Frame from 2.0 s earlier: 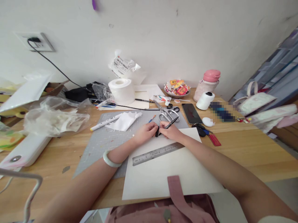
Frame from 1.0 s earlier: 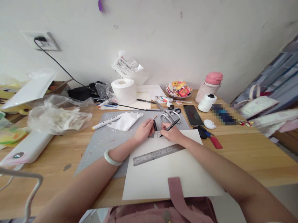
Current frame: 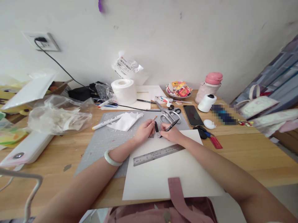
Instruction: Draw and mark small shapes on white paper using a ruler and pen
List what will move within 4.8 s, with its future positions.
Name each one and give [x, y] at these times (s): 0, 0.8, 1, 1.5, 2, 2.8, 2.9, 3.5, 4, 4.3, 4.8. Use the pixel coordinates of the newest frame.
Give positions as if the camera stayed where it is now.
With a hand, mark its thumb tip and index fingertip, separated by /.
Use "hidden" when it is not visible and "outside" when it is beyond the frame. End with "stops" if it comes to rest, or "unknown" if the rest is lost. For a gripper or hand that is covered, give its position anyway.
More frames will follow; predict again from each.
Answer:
black pen cap: [156, 127] [158, 129] [158, 131] [159, 132] [159, 133] stops
left hand: [155, 122]/[154, 128] [157, 125]/[156, 131] [158, 127]/[156, 133] [159, 128]/[157, 134] [159, 129]/[157, 135] stops

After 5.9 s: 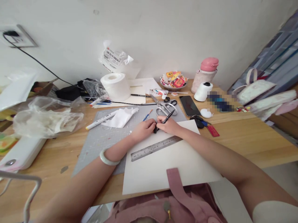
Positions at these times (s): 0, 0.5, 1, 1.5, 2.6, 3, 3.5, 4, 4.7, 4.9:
left hand: [155, 124]/[156, 129] [155, 124]/[155, 128] [155, 124]/[155, 129] [155, 124]/[154, 129] [154, 121]/[155, 123] stops

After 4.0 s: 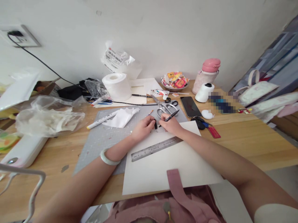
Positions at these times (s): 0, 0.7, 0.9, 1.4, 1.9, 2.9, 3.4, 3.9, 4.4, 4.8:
black pen cap: [156, 125] [155, 124] [155, 124] [155, 125] [155, 125] [156, 128] [156, 128] [156, 129] [156, 131] [156, 131]
left hand: [154, 121]/[155, 124] [154, 121]/[154, 124] [154, 121]/[154, 123] [154, 121]/[154, 124] [155, 121]/[154, 126] [155, 123]/[155, 127] [155, 123]/[155, 128] [156, 123]/[155, 128] [157, 125]/[156, 130] [157, 126]/[156, 130]

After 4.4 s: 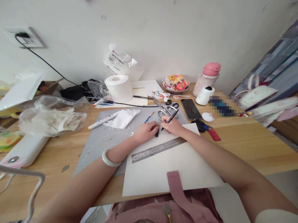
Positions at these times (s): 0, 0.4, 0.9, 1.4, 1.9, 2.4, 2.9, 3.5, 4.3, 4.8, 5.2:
left hand: [158, 127]/[157, 131] [158, 127]/[157, 132] [158, 128]/[157, 132] [154, 124]/[152, 129] stops

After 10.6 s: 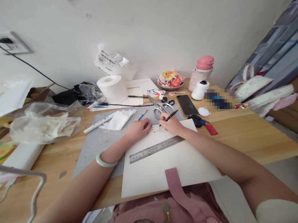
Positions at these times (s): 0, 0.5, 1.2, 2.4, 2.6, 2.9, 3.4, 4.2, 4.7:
black pen: [169, 118] [171, 117] [176, 116] stops
left hand: [150, 125]/[148, 128] [150, 125]/[149, 128] [150, 125]/[149, 128] [159, 117]/[159, 120] [160, 117]/[160, 120] [161, 118]/[162, 121] [161, 119]/[162, 122] stops
right hand: [160, 122]/[164, 122] [163, 122]/[166, 122] [164, 117]/[169, 121] [164, 119]/[167, 122] stops

